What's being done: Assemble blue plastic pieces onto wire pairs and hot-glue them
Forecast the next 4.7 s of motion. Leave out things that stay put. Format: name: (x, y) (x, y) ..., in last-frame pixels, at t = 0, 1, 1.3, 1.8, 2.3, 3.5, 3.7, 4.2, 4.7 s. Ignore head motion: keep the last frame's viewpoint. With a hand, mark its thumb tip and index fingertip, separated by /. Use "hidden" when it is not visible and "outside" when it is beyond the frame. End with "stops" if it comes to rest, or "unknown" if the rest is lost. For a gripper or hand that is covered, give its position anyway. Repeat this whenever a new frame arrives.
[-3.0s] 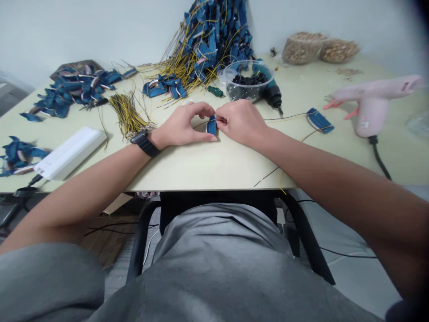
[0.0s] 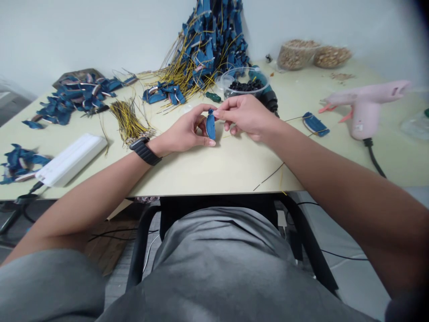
blue plastic piece with yellow and black wires: (210, 125) (210, 128) (211, 129) (210, 127) (210, 126) (209, 109) stops
left hand: (216, 149)/(217, 114) (212, 128)/(216, 115) (214, 129)/(216, 117) (219, 120)/(217, 118) (218, 113)/(216, 119) (212, 98)/(198, 109) (210, 100)/(201, 109) (209, 97)/(206, 117) (210, 97)/(207, 118)
right hand: (210, 115)/(218, 116) (209, 119)/(219, 117) (207, 122)/(220, 118) (205, 117)/(219, 116) (208, 116)/(217, 118) (209, 108)/(198, 103) stops

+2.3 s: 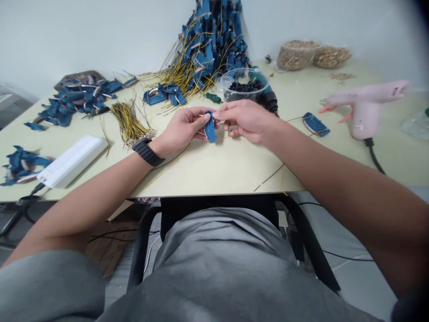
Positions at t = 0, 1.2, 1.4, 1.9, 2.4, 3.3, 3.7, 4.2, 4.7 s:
blue plastic piece with yellow and black wires: (210, 127) (209, 110) stops
left hand: (218, 113)/(216, 119) (212, 99)/(199, 110) (210, 101)/(201, 110) (209, 98)/(206, 118) (210, 98)/(207, 119) (209, 95)/(205, 120) (210, 91)/(205, 121) (208, 97)/(205, 121) (215, 93)/(206, 123)
right hand: (208, 117)/(217, 119) (210, 109)/(199, 104) (210, 107)/(198, 105) (213, 106)/(201, 106) (212, 108)/(200, 104) (208, 107)/(198, 107) (209, 108)/(196, 106) (213, 109)/(198, 103) (212, 109)/(196, 105)

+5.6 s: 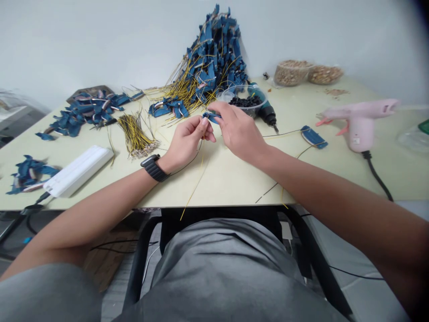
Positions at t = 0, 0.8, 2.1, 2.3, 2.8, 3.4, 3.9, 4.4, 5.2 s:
left hand: (214, 110)/(209, 133) (217, 112)/(212, 133) (216, 108)/(208, 136) (216, 110)/(208, 136) (219, 117)/(207, 131) (221, 128)/(214, 122) (219, 133)/(213, 125) (217, 134)/(218, 121) (214, 121)/(208, 121)
right hand: (215, 119)/(203, 110) (216, 117)/(204, 115) (215, 121)/(202, 118) (214, 121)/(202, 119) (214, 115)/(206, 115) (205, 116)/(210, 114) (210, 123)/(218, 126) (207, 121)/(214, 126) (355, 150)/(345, 152)

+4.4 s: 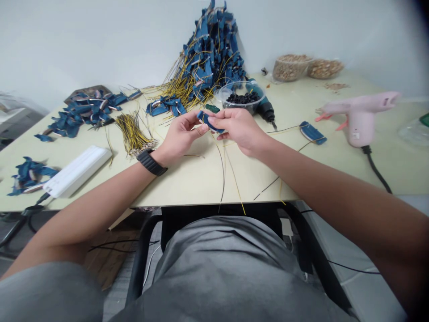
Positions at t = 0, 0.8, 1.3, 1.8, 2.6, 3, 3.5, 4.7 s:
blue plastic piece with yellow and black wires: (210, 122) (207, 121) (211, 127) (211, 130) stops
pink hot glue gun: (362, 114) (362, 114) (361, 110) (332, 63) (252, 101) stops
left hand: (214, 131)/(215, 118) (211, 118)/(206, 119) (215, 123)/(211, 127) (216, 126)/(214, 125) (216, 129)/(213, 132) stops
right hand: (205, 118)/(211, 123) (355, 145)/(344, 147) (337, 140)/(354, 132) (294, 96)/(292, 98) (233, 121)/(241, 122) (232, 123)/(239, 122) (231, 126)/(244, 125) (233, 127)/(246, 125)

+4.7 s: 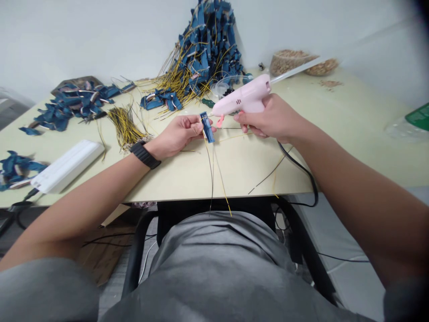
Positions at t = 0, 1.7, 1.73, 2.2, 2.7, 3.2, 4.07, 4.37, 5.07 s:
blue plastic piece with yellow and black wires: (207, 128) (207, 127) (207, 127) (205, 123) (203, 119) (203, 120) (205, 124) (205, 122) (200, 122)
pink hot glue gun: (248, 97) (248, 100) (248, 100) (246, 104) (245, 106) (267, 85) (344, 100) (342, 103) (342, 103)
left hand: (212, 124)/(211, 127) (213, 121)/(202, 131) (213, 121)/(201, 130) (213, 120)/(207, 121) (211, 119)/(208, 117) (209, 119)/(207, 118) (212, 122)/(203, 126) (210, 122)/(203, 123) (197, 128)/(190, 123)
right hand: (229, 122)/(242, 120) (226, 127)/(246, 122) (227, 127)/(246, 123) (225, 130)/(246, 125) (226, 130)/(242, 128) (252, 104)/(256, 109) (322, 119)/(329, 122) unknown

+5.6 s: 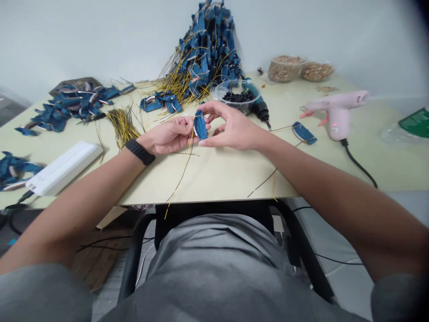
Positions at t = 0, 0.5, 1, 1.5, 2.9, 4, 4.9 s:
blue plastic piece with yellow and black wires: (200, 126) (209, 126) (212, 128) (211, 136) (210, 142) stops
single thin dark wire: (181, 153) (181, 153) (184, 150) (171, 112) (184, 126) (182, 144) (181, 141)
left hand: (202, 133)/(192, 130) (199, 124)/(197, 125) (187, 149)/(185, 151) (188, 105)/(174, 105) (207, 123)/(197, 128) (202, 137)/(199, 143) (204, 135)/(197, 141)
right hand: (197, 148)/(193, 114) (205, 146)/(203, 115) (209, 148)/(209, 119) (213, 152)/(207, 129) (194, 128)/(208, 127) (192, 137)/(210, 134) (201, 132)/(213, 132)

